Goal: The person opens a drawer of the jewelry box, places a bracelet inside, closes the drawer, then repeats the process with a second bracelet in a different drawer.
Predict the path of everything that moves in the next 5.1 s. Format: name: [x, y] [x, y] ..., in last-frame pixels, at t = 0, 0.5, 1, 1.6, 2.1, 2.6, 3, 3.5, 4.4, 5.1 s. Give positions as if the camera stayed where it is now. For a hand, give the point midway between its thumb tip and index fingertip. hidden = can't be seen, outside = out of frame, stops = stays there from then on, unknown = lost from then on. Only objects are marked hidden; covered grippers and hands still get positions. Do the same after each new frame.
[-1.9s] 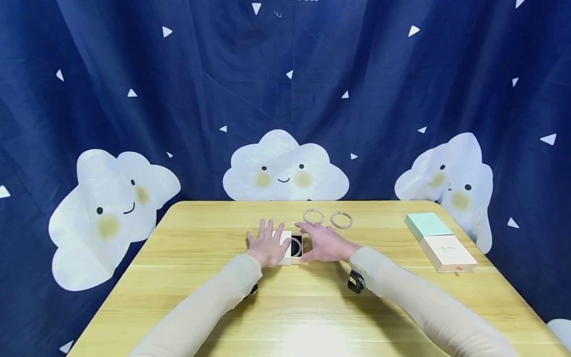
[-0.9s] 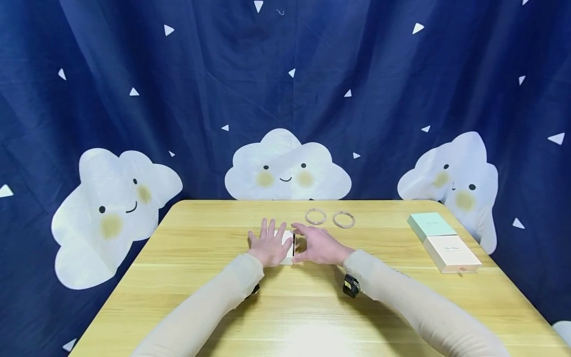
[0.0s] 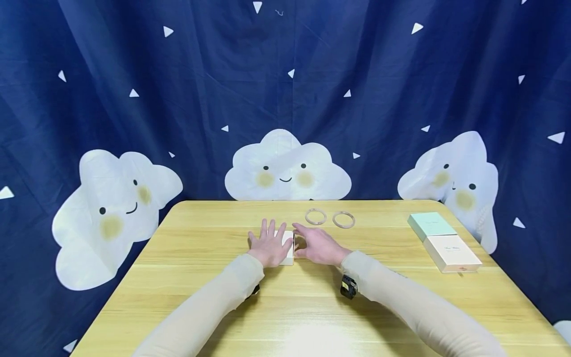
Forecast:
white jewelry box with sliding drawer: [278, 248] [278, 248] [278, 248] [279, 248] [278, 248] [277, 248] [277, 248] [277, 248] [258, 245] [235, 245]

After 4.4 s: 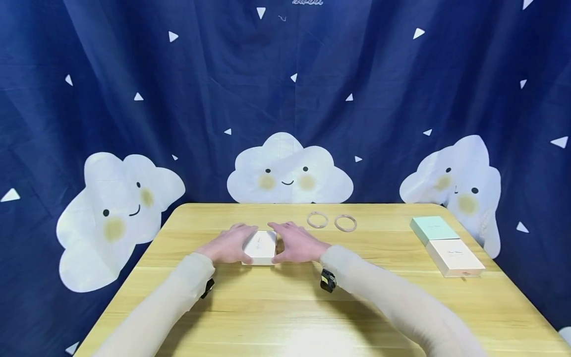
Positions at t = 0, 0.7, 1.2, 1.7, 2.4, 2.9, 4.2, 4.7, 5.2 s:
white jewelry box with sliding drawer: [260, 248] [237, 247] [228, 247] stops
left hand: [253, 245] [229, 245] [219, 246] [217, 245] [233, 224] unknown
right hand: [266, 243] [243, 243] [233, 244] [231, 244] [245, 242] [260, 242] [303, 237] [336, 228] [369, 221]

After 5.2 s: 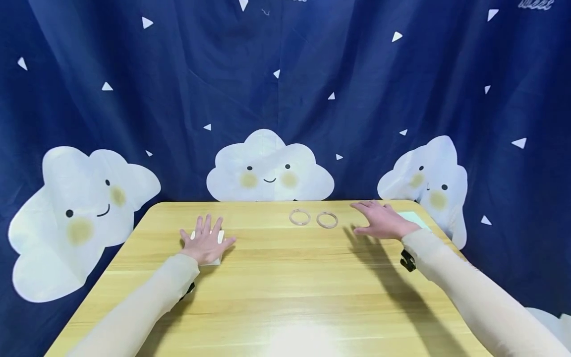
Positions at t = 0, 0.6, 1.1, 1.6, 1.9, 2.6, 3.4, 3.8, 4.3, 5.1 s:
mint green jewelry box with sliding drawer: [411, 220] [411, 220] [411, 220] [406, 224] [407, 224] [406, 224] [397, 218] [385, 216] [369, 215] [346, 219]
right hand: [351, 218] [378, 210] [389, 210] [400, 215] [402, 217] [403, 220] [392, 210] [381, 206] [366, 205] [342, 211]

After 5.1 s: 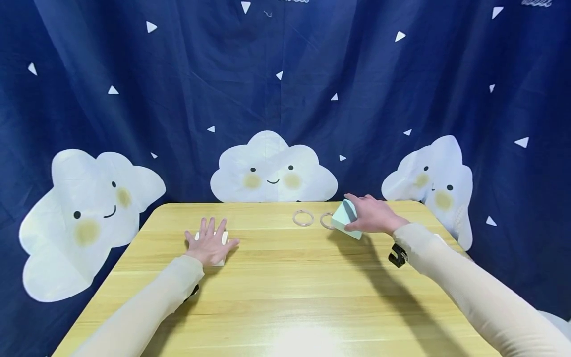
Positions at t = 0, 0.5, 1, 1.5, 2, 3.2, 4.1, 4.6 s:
mint green jewelry box with sliding drawer: [349, 219] [335, 224] [321, 231] [312, 236] [309, 242] stops
right hand: [345, 212] [329, 218] [314, 225] [305, 231] [301, 239] [301, 238] [317, 236] [326, 239]

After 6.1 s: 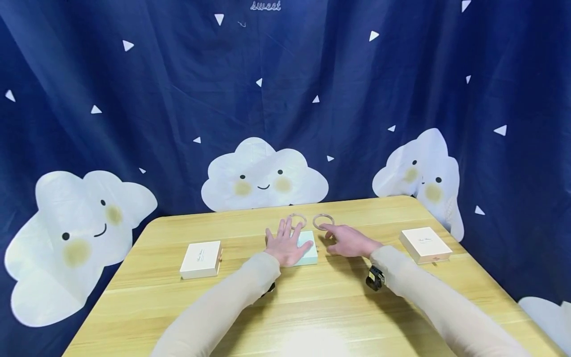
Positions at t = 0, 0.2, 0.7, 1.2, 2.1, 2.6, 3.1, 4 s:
right hand: [322, 239] [320, 238] [312, 236] [311, 237] [316, 234] [326, 234] [332, 233] [323, 224]

